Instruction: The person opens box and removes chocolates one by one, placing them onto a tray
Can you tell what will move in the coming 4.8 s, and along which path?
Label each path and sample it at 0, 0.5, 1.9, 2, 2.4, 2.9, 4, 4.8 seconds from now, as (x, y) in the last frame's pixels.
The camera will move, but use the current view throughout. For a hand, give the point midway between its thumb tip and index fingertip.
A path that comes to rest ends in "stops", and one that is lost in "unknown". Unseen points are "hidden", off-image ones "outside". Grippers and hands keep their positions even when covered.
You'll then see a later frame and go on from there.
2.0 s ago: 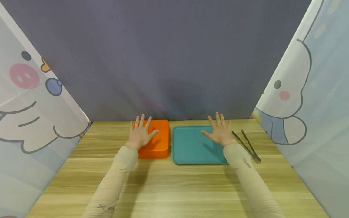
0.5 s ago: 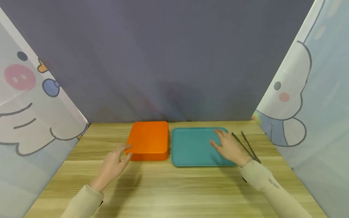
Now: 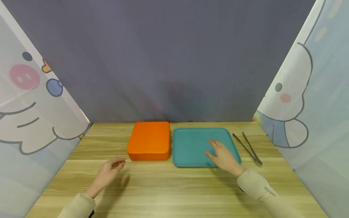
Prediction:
left hand: (121, 164) (117, 156) (131, 152) stops
right hand: (207, 148) (200, 153) (188, 151) (186, 148) (175, 143) (168, 140) stops

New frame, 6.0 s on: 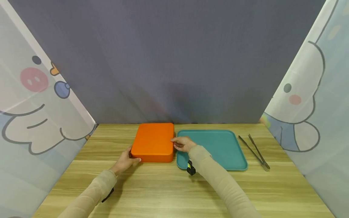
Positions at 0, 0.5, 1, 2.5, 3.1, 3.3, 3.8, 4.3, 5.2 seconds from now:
left hand: (136, 154) (137, 154) (137, 153) (136, 154) (130, 145) (131, 140) (133, 139) stops

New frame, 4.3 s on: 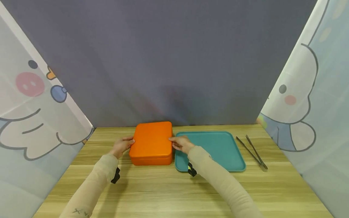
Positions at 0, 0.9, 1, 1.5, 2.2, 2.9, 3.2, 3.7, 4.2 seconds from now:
orange square box lid: (152, 139) (153, 139) (152, 139) (152, 147) (150, 163) (147, 178) (147, 182) (147, 186) (147, 189)
left hand: (131, 140) (130, 139) (130, 139) (128, 148) (124, 165) (120, 180) (119, 184) (120, 189) (122, 192)
right hand: (168, 141) (171, 140) (171, 140) (171, 147) (172, 166) (169, 181) (169, 186) (169, 191) (168, 193)

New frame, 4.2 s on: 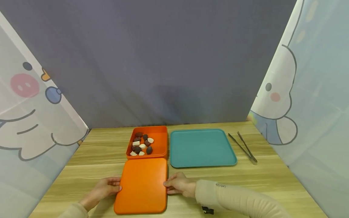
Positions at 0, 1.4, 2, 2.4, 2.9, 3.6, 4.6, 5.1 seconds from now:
left hand: (118, 189) (118, 190) (118, 189) (117, 183) (116, 156) (127, 145) (128, 148) (127, 148)
right hand: (163, 188) (164, 189) (165, 187) (170, 182) (180, 170) (203, 169) (240, 156) (253, 148)

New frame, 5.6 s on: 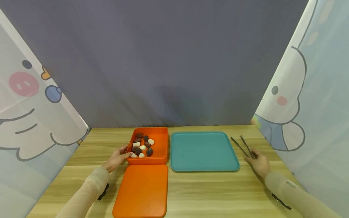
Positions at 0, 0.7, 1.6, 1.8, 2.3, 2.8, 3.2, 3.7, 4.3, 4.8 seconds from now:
metal tongs: (246, 151) (246, 151) (242, 139) (240, 138) (228, 135) (214, 136) (205, 136) (194, 135) (182, 138) (172, 140)
right hand: (252, 156) (251, 155) (249, 145) (247, 143) (232, 141) (219, 141) (210, 141) (199, 140) (186, 143) (175, 146)

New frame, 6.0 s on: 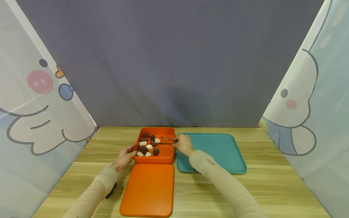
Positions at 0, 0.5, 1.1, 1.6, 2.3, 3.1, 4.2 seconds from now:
metal tongs: (170, 141) (169, 140) (169, 140) (169, 140) (169, 141) (174, 141) (183, 134)
white oval chocolate: (158, 140) (158, 140) (157, 139) (157, 139) (156, 138) (160, 138) (167, 129)
right hand: (171, 145) (169, 143) (170, 144) (170, 144) (172, 146) (178, 147) (187, 140)

